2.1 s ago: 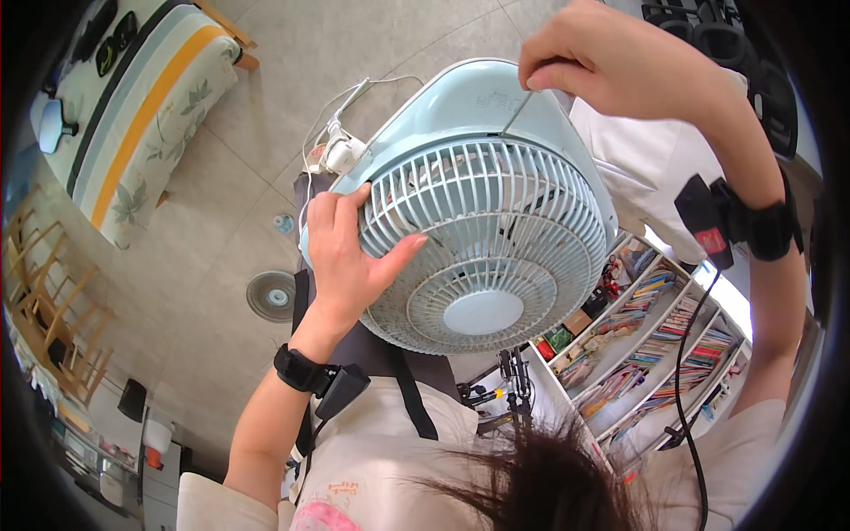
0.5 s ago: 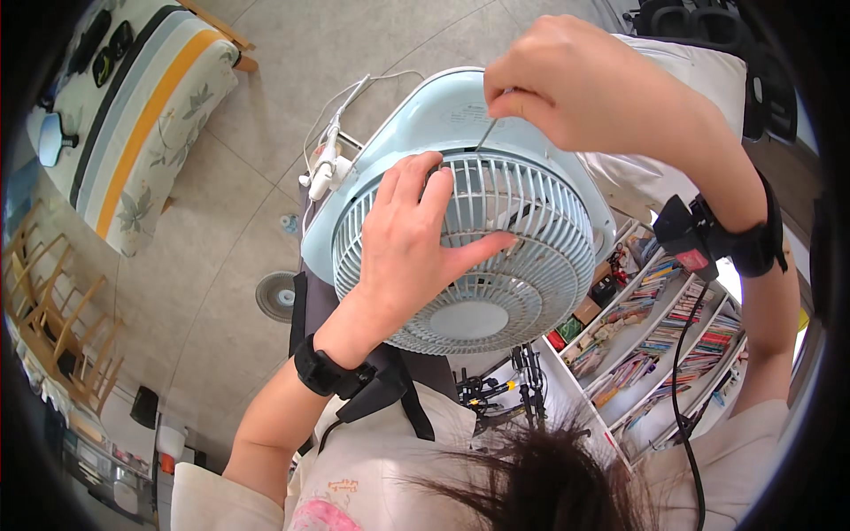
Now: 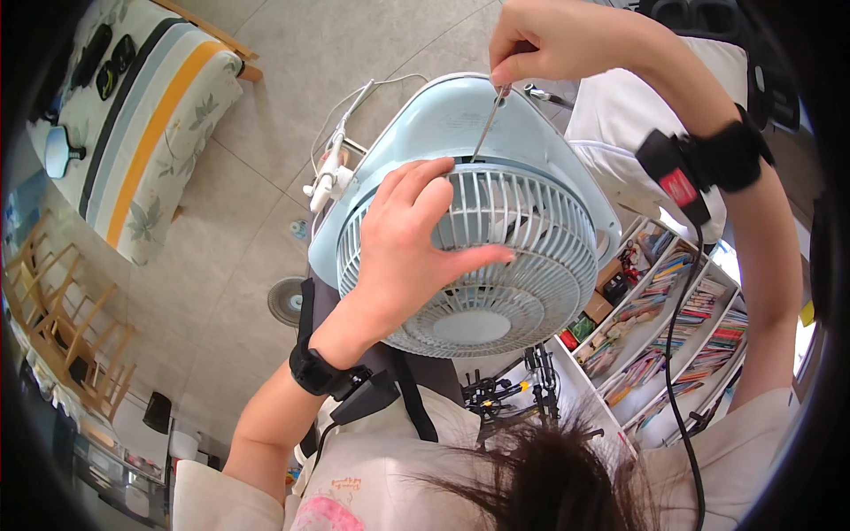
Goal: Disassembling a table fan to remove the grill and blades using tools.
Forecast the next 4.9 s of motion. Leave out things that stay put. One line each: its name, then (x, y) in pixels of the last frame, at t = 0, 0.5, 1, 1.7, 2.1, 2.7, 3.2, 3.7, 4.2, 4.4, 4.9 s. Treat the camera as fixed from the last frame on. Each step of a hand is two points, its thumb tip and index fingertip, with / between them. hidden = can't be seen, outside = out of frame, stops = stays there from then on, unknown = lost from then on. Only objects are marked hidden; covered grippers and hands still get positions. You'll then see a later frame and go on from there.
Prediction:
light blue fan grill: (470, 262) (470, 262) (470, 262) (470, 262) (470, 262) (473, 263) (474, 248) (445, 296) outside (411, 516) outside
thin screwdriver: (497, 104) (533, 149) (544, 152) (600, 164) (571, 363) (472, 350) (484, 342) (483, 392) (526, 429) (536, 409) (548, 381)
left hand: (493, 252)/(442, 209) (469, 271)/(413, 237) (457, 276)/(396, 246) (457, 279)/(453, 171) (430, 253)/(445, 165) (419, 203)/(417, 122) (373, 143)/(368, 86) (143, 258)/(141, 112) unknown
right hand: (515, 87)/(513, 95) (564, 150)/(571, 150) (561, 135)/(554, 148) (621, 168)/(607, 147) (583, 365)/(562, 350) (470, 357)/(457, 340) (490, 347)/(475, 330) (494, 396)/(476, 375) (531, 440)/(512, 427) (542, 384)/(527, 366) (544, 389)/(528, 385)

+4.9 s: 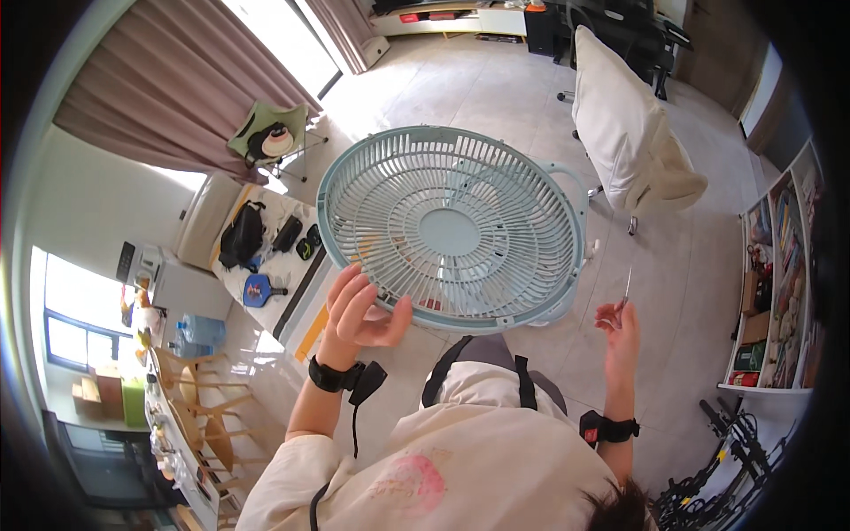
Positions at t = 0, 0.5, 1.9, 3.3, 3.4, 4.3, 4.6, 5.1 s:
light blue fan grill: (449, 230) (407, 269) (428, 437) (438, 395) (439, 396) (447, 380) stops
thin screwdriver: (626, 292) (614, 300) (583, 331) (537, 354) (533, 354) (533, 326) (551, 289) (558, 296)
left hand: (392, 290)/(411, 306) (369, 333)/(346, 308) (437, 467)/(392, 471) (461, 407)/(459, 403) (462, 409)/(461, 406) (436, 341)/(429, 337) (453, 257)/(449, 251) (446, 246)/(435, 240)
right hand: (630, 303)/(615, 309) (623, 293)/(609, 303) (577, 320)/(581, 331) (538, 355)/(540, 356) (536, 356)/(537, 356) (521, 331)/(527, 326) (546, 292)/(560, 290) (550, 294)/(558, 297)

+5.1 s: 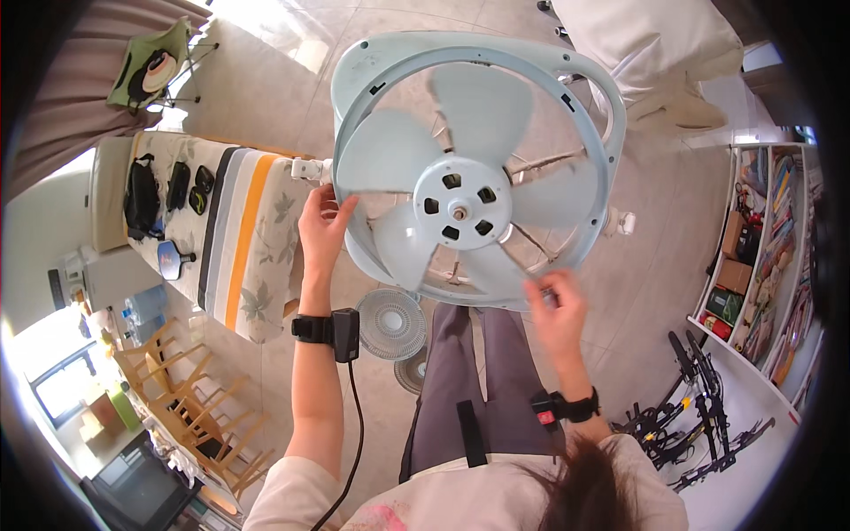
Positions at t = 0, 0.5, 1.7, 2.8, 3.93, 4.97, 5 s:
thin screwdriver: (539, 288) (615, 195) (504, 282) (496, 284) (478, 252) (483, 234) (482, 234)
left hand: (352, 197)/(335, 186) (343, 216)/(329, 197) (449, 220)/(432, 231) (440, 214)/(425, 214) (433, 228)/(406, 171) (451, 242)/(437, 186) (451, 242)/(437, 185)
right hand: (527, 284)/(539, 287) (587, 182)/(599, 187) (512, 276)/(524, 280) (508, 278)/(521, 277) (488, 243)/(506, 257) (475, 210)/(502, 204) (475, 210)/(502, 203)

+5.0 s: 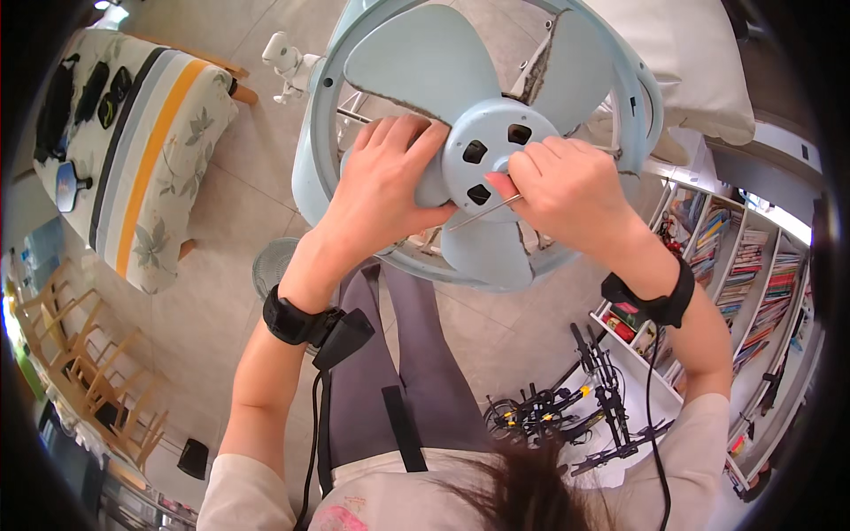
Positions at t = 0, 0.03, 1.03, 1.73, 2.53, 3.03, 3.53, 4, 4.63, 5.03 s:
thin screwdriver: (498, 207) (496, 206) (476, 202) (479, 215) (494, 293) (536, 299) (521, 291) (470, 353) (297, 379) (212, 328)
light blue fan blade rotor: (499, 154) (498, 153) (503, 170) (511, 166) (502, 158) stops
left hand: (439, 204)/(449, 132) (440, 204)/(450, 132) (442, 211)/(449, 138) (452, 204)/(453, 132) (317, 295)/(297, 257) (345, 300)/(330, 265) (353, 311)/(340, 280) (360, 326)/(347, 296) (211, 400)/(219, 385) (176, 422)/(180, 415)
right hand: (493, 176)/(533, 179) (494, 175)/(534, 178) (513, 192)/(538, 192) (512, 188)/(542, 192) (490, 288)/(504, 287) (526, 283)/(540, 277) (509, 275)/(517, 274) (470, 312)/(437, 333) (332, 312)/(320, 316) (234, 261)/(237, 258)

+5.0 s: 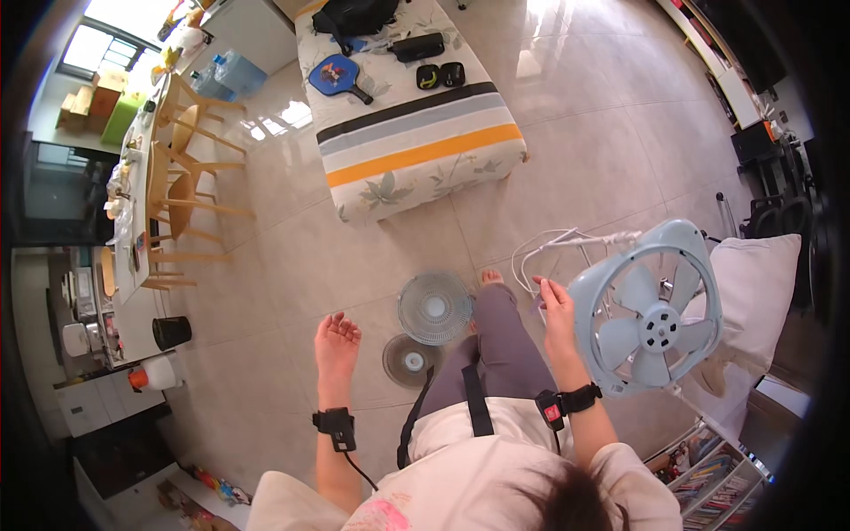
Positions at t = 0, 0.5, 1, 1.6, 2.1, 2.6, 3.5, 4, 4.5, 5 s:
thin screwdriver: (541, 301) (460, 178) (414, 131) (407, 121) stops
small metal socket wrench: hidden hidden hidden hidden (452, 74) (484, 70) (625, 278) (653, 348) (660, 304) (553, 178)
left hand: (327, 316)/(339, 315) (308, 253)/(320, 248) (343, 169)/(356, 172) (343, 163)/(354, 167) (377, 105)/(383, 110) (472, 68)/(466, 80) (606, 195)/(588, 212) (611, 221)/(591, 232) (581, 176)/(568, 186) (516, 166)/(509, 169)
right hand: (543, 282)/(534, 280) (466, 171)/(461, 177) (417, 131)/(420, 140) (450, 95)/(459, 95) (455, 85)/(462, 84) (485, 83)/(493, 74) (600, 266)/(623, 277) (643, 343)/(652, 351) (650, 301)/(659, 310) (544, 183)/(555, 184)

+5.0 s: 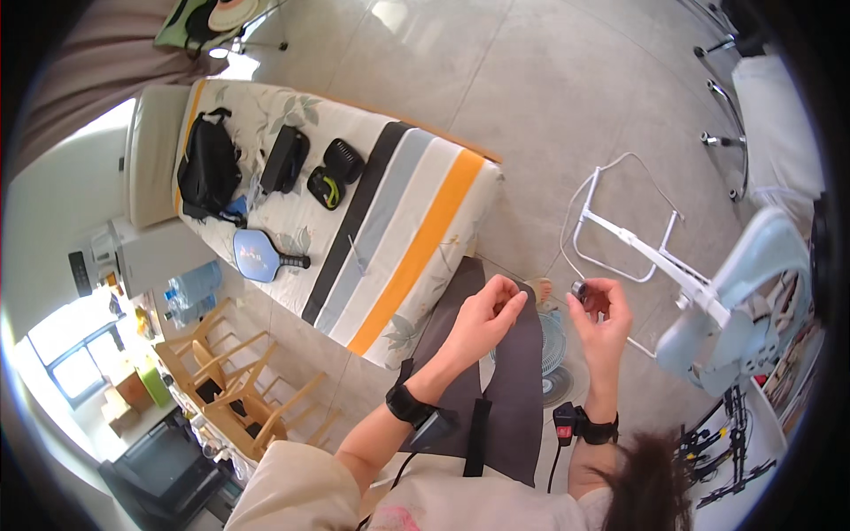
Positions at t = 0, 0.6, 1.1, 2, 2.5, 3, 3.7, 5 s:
small metal socket wrench: (582, 291) (401, 216) (368, 201) (372, 216) (372, 216) hidden hidden hidden
left hand: (522, 296)/(516, 299) (371, 225)/(375, 232) (374, 247)/(378, 254) (331, 187)/(331, 191) (354, 188)/(353, 195) (303, 196)/(334, 181) (360, 195)/(360, 200) (256, 156)/(252, 160)
right hand: (571, 298)/(586, 286) (402, 225)/(410, 215) (369, 209)/(376, 202) (377, 175)/(388, 177) (381, 170)/(390, 175) (408, 155)/(372, 161) (523, 176)/(469, 162) (312, 165)/(312, 158)

